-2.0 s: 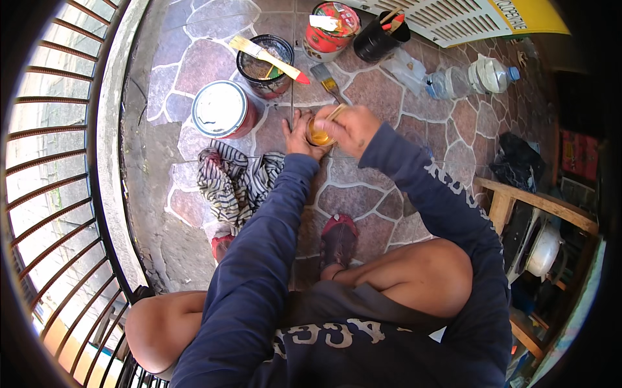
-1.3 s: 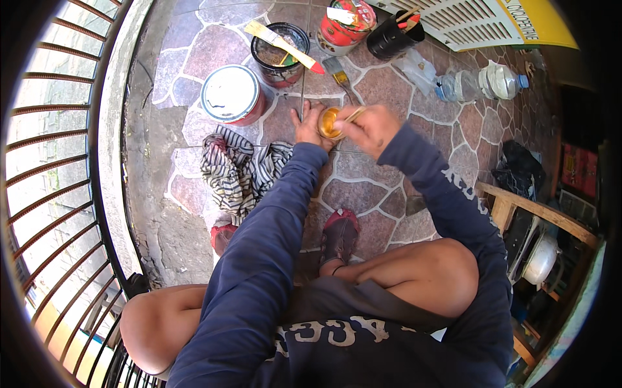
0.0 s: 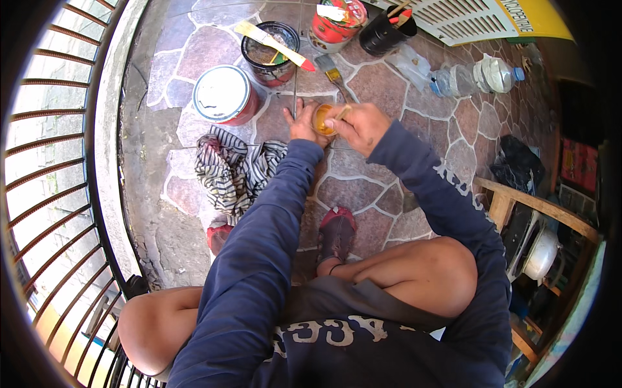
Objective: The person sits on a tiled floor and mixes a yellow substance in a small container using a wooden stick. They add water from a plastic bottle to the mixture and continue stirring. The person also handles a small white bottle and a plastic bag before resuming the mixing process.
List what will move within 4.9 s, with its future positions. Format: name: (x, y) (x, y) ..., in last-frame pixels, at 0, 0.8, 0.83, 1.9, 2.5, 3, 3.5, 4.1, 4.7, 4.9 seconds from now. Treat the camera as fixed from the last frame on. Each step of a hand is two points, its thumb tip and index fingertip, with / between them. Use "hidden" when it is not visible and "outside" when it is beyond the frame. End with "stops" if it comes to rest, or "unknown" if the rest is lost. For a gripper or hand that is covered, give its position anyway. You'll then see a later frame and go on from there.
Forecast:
wooden stirring stick: (340, 114) (343, 104) (347, 102) (375, 110) (323, 90) (317, 90) stops
large plastic bottle with blue cap: (476, 78) (476, 78) (476, 78) (476, 78) (476, 78) (477, 78) (455, 75) (397, 108) stops
left hand: (338, 133)/(319, 103) (341, 135)/(320, 103) (341, 136)/(319, 104) (340, 140)/(313, 101) (326, 135)/(307, 103) (324, 139)/(305, 104) (328, 140)/(309, 106) stops
right hand: (331, 123)/(329, 118) (334, 110)/(332, 106) (335, 109)/(333, 106) (370, 105)/(367, 103) (310, 99)/(317, 80) (462, 70)/(488, 89) (433, 92)/(462, 68) (403, 123)/(404, 86) (402, 123)/(395, 87) (402, 122)/(394, 87)

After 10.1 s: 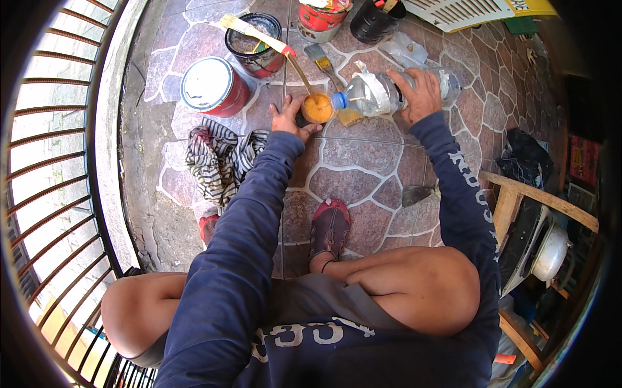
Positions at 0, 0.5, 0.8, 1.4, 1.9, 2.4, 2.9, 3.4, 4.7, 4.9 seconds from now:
wooden stirring stick: (301, 76) (301, 76) (301, 76) (301, 76) (301, 76) (326, 98) (321, 99) hidden (319, 112) (320, 110)
small can of yellow paint: (317, 109) (316, 109) (315, 110) (312, 113) (316, 115) (320, 116) (319, 115) (298, 119) (316, 114) (317, 114)
large plastic bottle with blue cap: (395, 92) (389, 81) (448, 68) (445, 73) stops
right hand: (405, 103)/(388, 71) (396, 101)/(407, 64) (421, 76)/(450, 62) (442, 106)/(459, 105) (351, 103)/(358, 100) (321, 100)/(327, 99) (311, 113)/(309, 105) (305, 112)/(306, 108) (319, 113)/(315, 107) (319, 115)/(314, 109)

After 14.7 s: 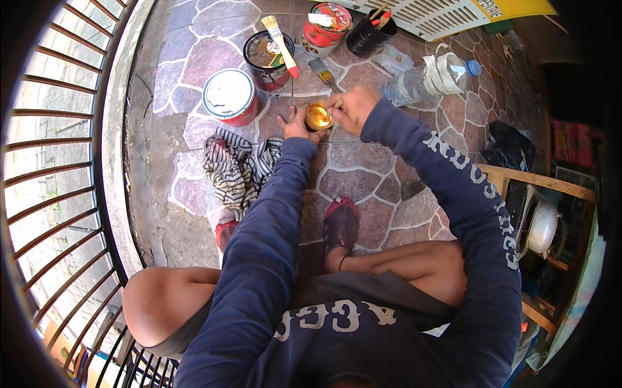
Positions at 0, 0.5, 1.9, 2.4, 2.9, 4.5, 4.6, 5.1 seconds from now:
wooden stirring stick: (331, 109) (332, 106) (330, 101) (329, 104) (338, 97) (342, 109) (337, 106) (334, 101)
right hand: (328, 112)/(324, 108) (328, 111)/(324, 106) (328, 108)/(326, 103) (325, 108)/(322, 105) (328, 104)/(328, 99) (339, 109)/(338, 104) (331, 111)/(330, 105) (327, 109)/(324, 104)

